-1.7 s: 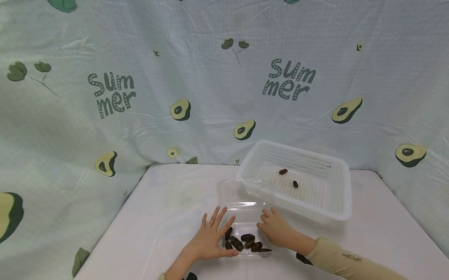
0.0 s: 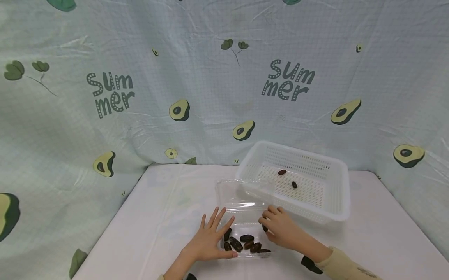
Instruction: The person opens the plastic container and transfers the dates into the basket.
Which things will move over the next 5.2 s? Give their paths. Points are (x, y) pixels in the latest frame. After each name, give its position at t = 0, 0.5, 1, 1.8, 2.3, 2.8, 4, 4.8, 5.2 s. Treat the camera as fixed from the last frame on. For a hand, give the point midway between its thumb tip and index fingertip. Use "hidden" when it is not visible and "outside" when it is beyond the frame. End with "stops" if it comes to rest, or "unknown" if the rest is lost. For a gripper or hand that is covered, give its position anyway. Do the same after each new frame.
dark brown date: (265, 227) (275, 225) (295, 209) (313, 166) (302, 155) (295, 153) (293, 162) (289, 174) (289, 174)
right hand: (260, 228) (266, 224) (289, 208) (306, 166) (297, 156) (290, 153) (289, 162) (291, 163) (288, 166)

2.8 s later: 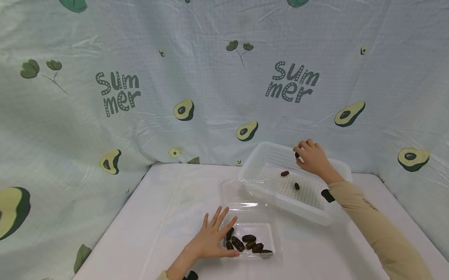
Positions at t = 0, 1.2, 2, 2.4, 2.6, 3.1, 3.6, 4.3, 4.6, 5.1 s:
dark brown date: (297, 154) (296, 163) (292, 175) stops
right hand: (293, 154) (292, 163) (294, 164) (291, 167) (289, 169) (275, 185) (256, 219) (248, 235) (245, 237) (243, 242)

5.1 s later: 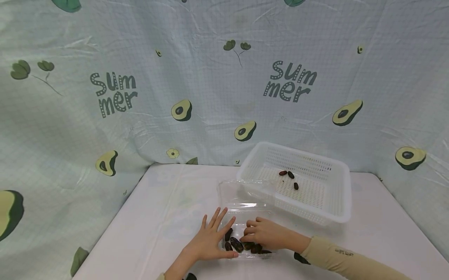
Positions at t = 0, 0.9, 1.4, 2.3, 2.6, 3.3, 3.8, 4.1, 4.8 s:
dark brown date: (248, 243) (253, 241) (256, 238) (282, 226) (294, 208) (304, 175) (304, 164) (302, 161) (305, 165)
right hand: (243, 243) (249, 240) (250, 237) (277, 229) (290, 212) (299, 177) (298, 166) (296, 163) (300, 166)

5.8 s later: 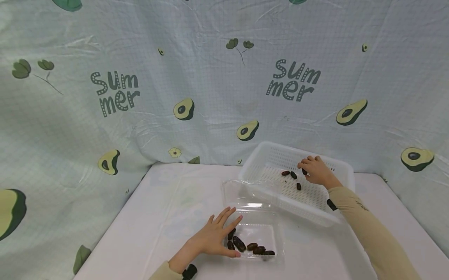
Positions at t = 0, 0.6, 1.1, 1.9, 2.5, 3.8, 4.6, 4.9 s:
dark brown date: (304, 171) (296, 183) stops
right hand: (299, 172) (301, 171) (303, 169) (291, 193) (270, 226) (237, 248) stops

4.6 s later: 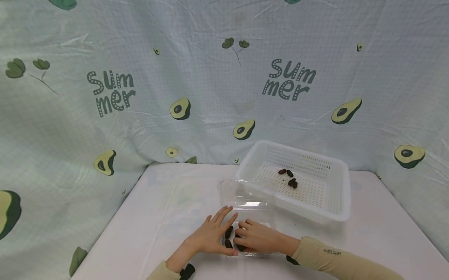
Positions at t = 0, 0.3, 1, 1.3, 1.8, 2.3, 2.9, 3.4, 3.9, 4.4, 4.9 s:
large dark brown date: (240, 244) (241, 245) (249, 239) (253, 232) (269, 222) (291, 203) (313, 177) (312, 165) (309, 164) (308, 166) (302, 182)
right hand: (236, 248) (237, 247) (242, 241) (247, 235) (262, 224) (286, 204) (307, 177) (306, 167) (304, 165) (303, 167) (299, 167)

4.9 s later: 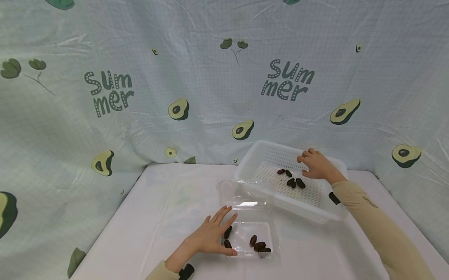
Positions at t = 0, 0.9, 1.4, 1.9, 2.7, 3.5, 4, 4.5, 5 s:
dark brown date: (228, 233) (228, 233) (228, 233) (228, 233) (228, 233) (235, 237) (241, 237) (258, 228) (281, 209)
right hand: (298, 168) (291, 183) (278, 205) (257, 231) (229, 240) (233, 239) (239, 240) (254, 231) (277, 211)

